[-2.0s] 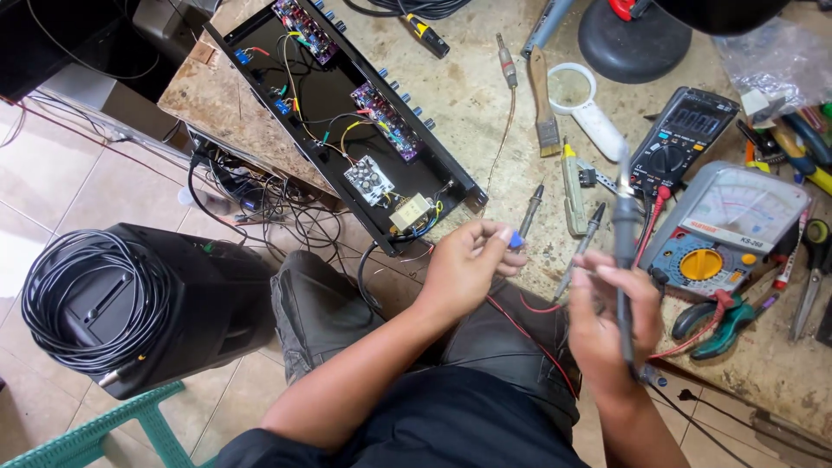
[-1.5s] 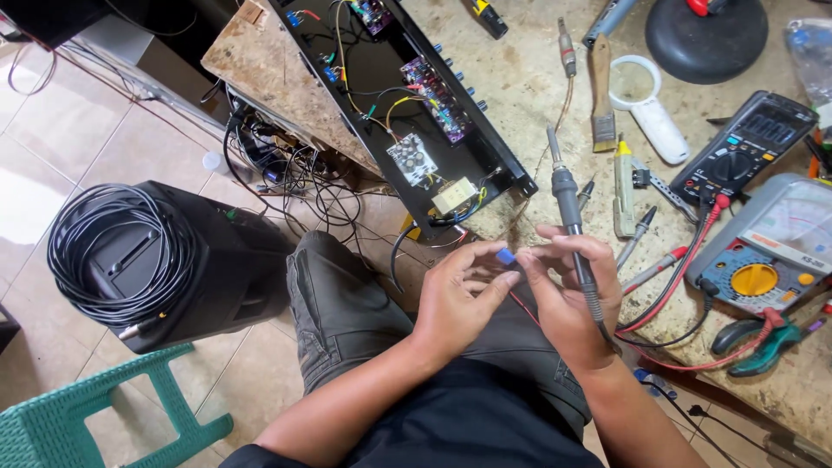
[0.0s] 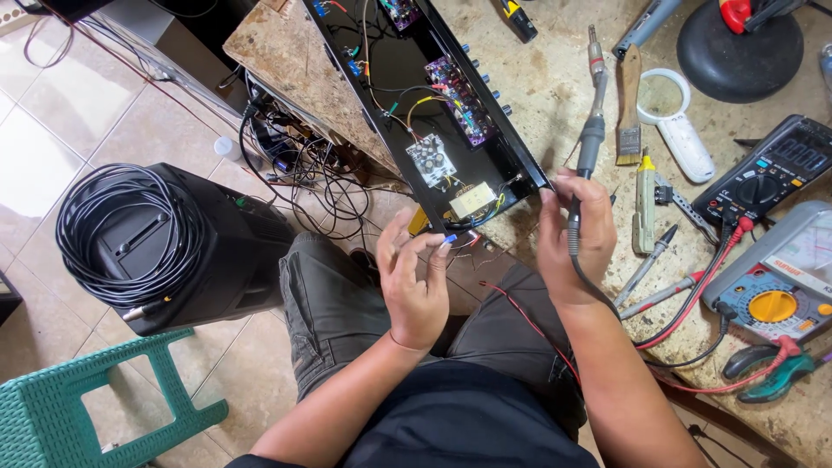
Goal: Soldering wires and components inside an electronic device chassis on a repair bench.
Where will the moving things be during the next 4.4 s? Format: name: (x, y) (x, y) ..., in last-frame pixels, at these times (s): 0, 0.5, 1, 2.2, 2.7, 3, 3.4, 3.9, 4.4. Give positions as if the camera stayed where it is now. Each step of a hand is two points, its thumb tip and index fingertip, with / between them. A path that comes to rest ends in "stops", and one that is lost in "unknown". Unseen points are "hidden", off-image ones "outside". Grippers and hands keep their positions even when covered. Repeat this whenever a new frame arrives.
gray soldering iron: (586, 156) (581, 180) (579, 191) (578, 190) (578, 193) (553, 219) (576, 215) (559, 221) (576, 225)
small blue electronic component: (450, 239) (427, 227) (428, 221) (460, 229) (463, 243) (483, 255) (500, 264) (502, 276) (512, 282)
left hand: (442, 243)/(439, 238) (426, 233)/(422, 231) (427, 226)/(422, 225) (460, 239)/(448, 247) (463, 251)/(452, 251) (486, 265)/(477, 277) (500, 274)/(484, 253) (504, 276)/(499, 261) (516, 283)/(510, 275)
right hand: (548, 190)/(562, 181) (539, 214)/(554, 207) (532, 219)/(555, 218) (536, 221)/(556, 220) (534, 226)/(555, 225) (496, 271)/(532, 255) (520, 268)/(566, 254) (511, 278)/(553, 252) (550, 275)/(582, 252)

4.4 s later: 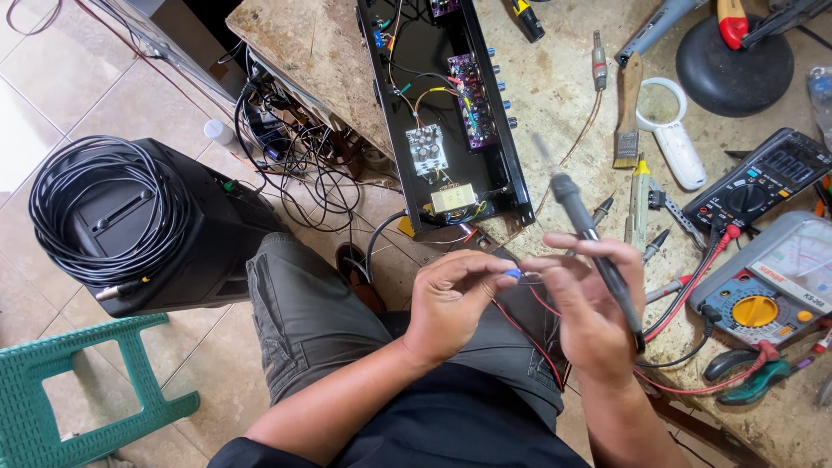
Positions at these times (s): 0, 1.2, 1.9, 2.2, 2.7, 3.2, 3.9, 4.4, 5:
gray soldering iron: (578, 218) (603, 315) (602, 316) (685, 310) (655, 248) (632, 248) (628, 250) (616, 257) (699, 322)
small blue electronic component: (512, 273) (534, 233) (536, 237) (535, 236) (553, 258) (560, 276) (568, 290) (563, 301) (548, 251)
left hand: (516, 274)/(511, 266) (533, 241)/(532, 230) (533, 240)/(534, 232) (534, 244)/(535, 233) (550, 256)/(548, 249) (554, 272)/(553, 264) (563, 287)/(563, 281) (564, 300)/(560, 296) (542, 252)/(542, 247)
right hand: (550, 267)/(583, 245) (615, 345)/(628, 321) (616, 347)/(626, 325) (687, 351)/(714, 328) (601, 286)/(622, 275) (583, 281)/(618, 278) (590, 292)/(624, 284) (575, 297)/(612, 286) (685, 348)/(714, 318)

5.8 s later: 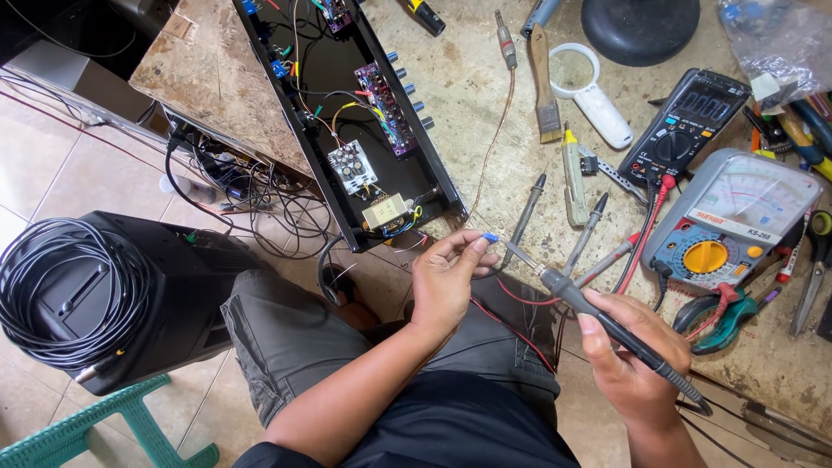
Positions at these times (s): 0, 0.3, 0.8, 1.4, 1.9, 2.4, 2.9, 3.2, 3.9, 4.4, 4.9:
gray soldering iron: (577, 300) (575, 299) (574, 298) (573, 295) (539, 204) (458, 149) (455, 202) (434, 216) (483, 164) (466, 183) (421, 157)
small blue electronic component: (490, 238) (490, 237) (488, 235) (488, 233) (412, 263) (397, 264) (408, 240) (398, 241) (375, 263) (341, 238) (300, 219)
open black electronics chassis: (347, 101) (347, 101) (347, 101) (347, 101) (347, 101) (347, 101) (347, 101) (347, 101) (341, 100) (331, 95) (295, 61)
left hand: (483, 241)/(483, 234) (482, 241)/(483, 234) (481, 239)/(482, 232) (482, 237)/(483, 231) (405, 268)/(406, 264) (387, 272)/(390, 266) (401, 248)/(403, 240) (401, 245)/(402, 237) (366, 270)/(366, 268) (336, 250)/(337, 249) (296, 230)/(294, 231)
right hand: (588, 319)/(592, 296) (584, 316)/(590, 294) (583, 315)/(588, 291) (582, 313)/(589, 289) (517, 234)/(522, 226) (429, 188)/(440, 165) (419, 240)/(430, 222) (397, 251)/(412, 242) (443, 202)/(461, 187) (433, 214)/(449, 201) (384, 194)/(402, 177)

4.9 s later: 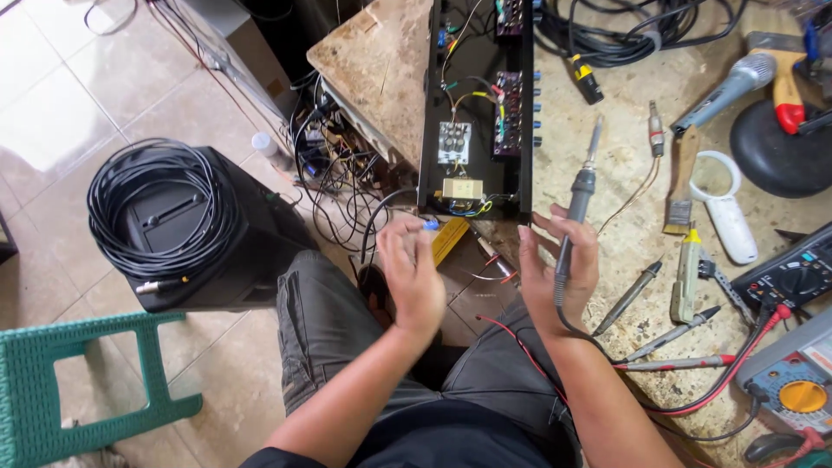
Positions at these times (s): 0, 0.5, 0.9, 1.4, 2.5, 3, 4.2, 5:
gray soldering iron: (576, 211) (555, 201) (526, 194) (510, 188) (506, 190) (515, 220) (531, 276) (543, 238)
small blue electronic component: (430, 225) (468, 217) (460, 212) (459, 213) (459, 210) (482, 241) (507, 323) (451, 216)
left hand: (422, 233)/(421, 234) (460, 222)/(460, 218) (455, 219)/(456, 214) (452, 220)/(452, 216) (459, 209)/(451, 217) (479, 244)/(479, 233) (504, 325)/(480, 294) (447, 221)/(446, 217)
right hand: (522, 230)/(552, 223) (508, 222)/(534, 216) (478, 217)/(501, 205) (467, 212)/(484, 203) (467, 213)/(482, 206) (484, 245)/(507, 251) (520, 317)/(549, 314) (510, 265)/(538, 268)

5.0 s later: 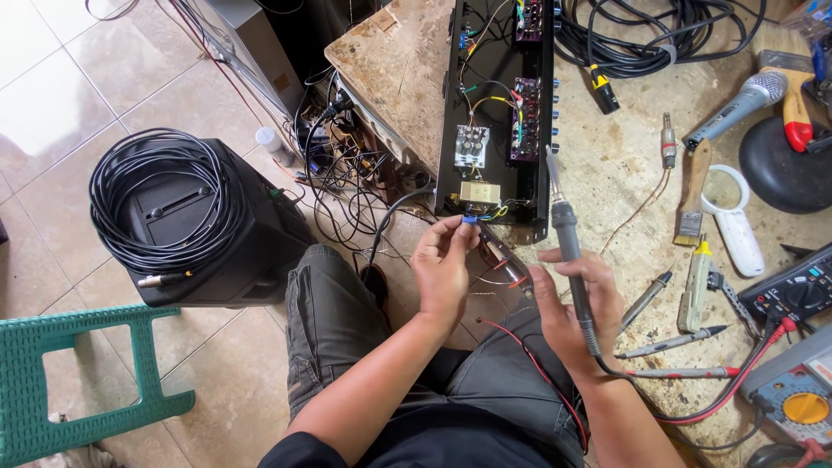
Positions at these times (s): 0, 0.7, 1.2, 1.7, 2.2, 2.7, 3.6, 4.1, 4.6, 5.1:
gray soldering iron: (569, 244) (552, 216) (557, 222) (585, 230) (589, 249) (568, 258) (560, 214) (526, 194) (528, 194) (567, 228)
left hand: (465, 224)/(464, 220) (473, 218)/(466, 221) (474, 218)/(465, 224) (474, 219)/(461, 224) (470, 219)/(449, 228) (472, 221)/(456, 226) (456, 226)/(440, 236) (457, 229)/(445, 233) (468, 219)/(463, 211) (473, 221)/(466, 223)
right hand: (534, 270)/(563, 274) (521, 237)/(538, 243) (526, 241)/(543, 247) (572, 258)/(578, 253) (591, 266)/(602, 247) (573, 274)/(583, 257) (522, 225)/(534, 216) (476, 212)/(498, 201) (482, 212)/(501, 201) (548, 249)/(564, 223)

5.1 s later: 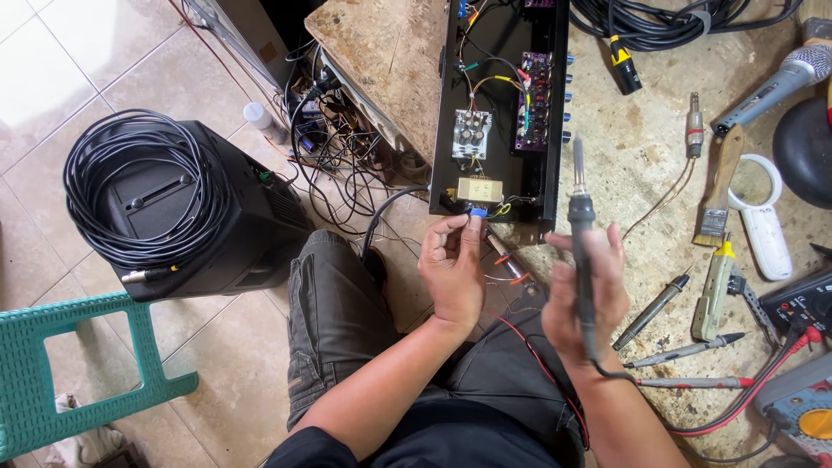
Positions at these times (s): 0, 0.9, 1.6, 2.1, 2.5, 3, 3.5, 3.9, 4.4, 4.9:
gray soldering iron: (581, 241) (572, 274) (509, 216) (501, 220) (548, 250) (611, 303) (606, 303) (610, 298) (576, 294) (570, 297)
left hand: (474, 221)/(467, 222) (473, 222)/(455, 232) (468, 217)/(462, 218) (475, 215)/(463, 214) (475, 215)/(464, 222) (468, 221)/(443, 237) (469, 218)/(441, 236) stops
right hand: (557, 263)/(578, 234) (569, 280)/(579, 263) (487, 232)/(485, 223) (487, 238)/(477, 222) (529, 271)/(524, 258) (587, 321)/(590, 312) (594, 325)/(615, 302) (600, 313)/(623, 295) (568, 308)/(586, 292) (562, 309)/(574, 294)

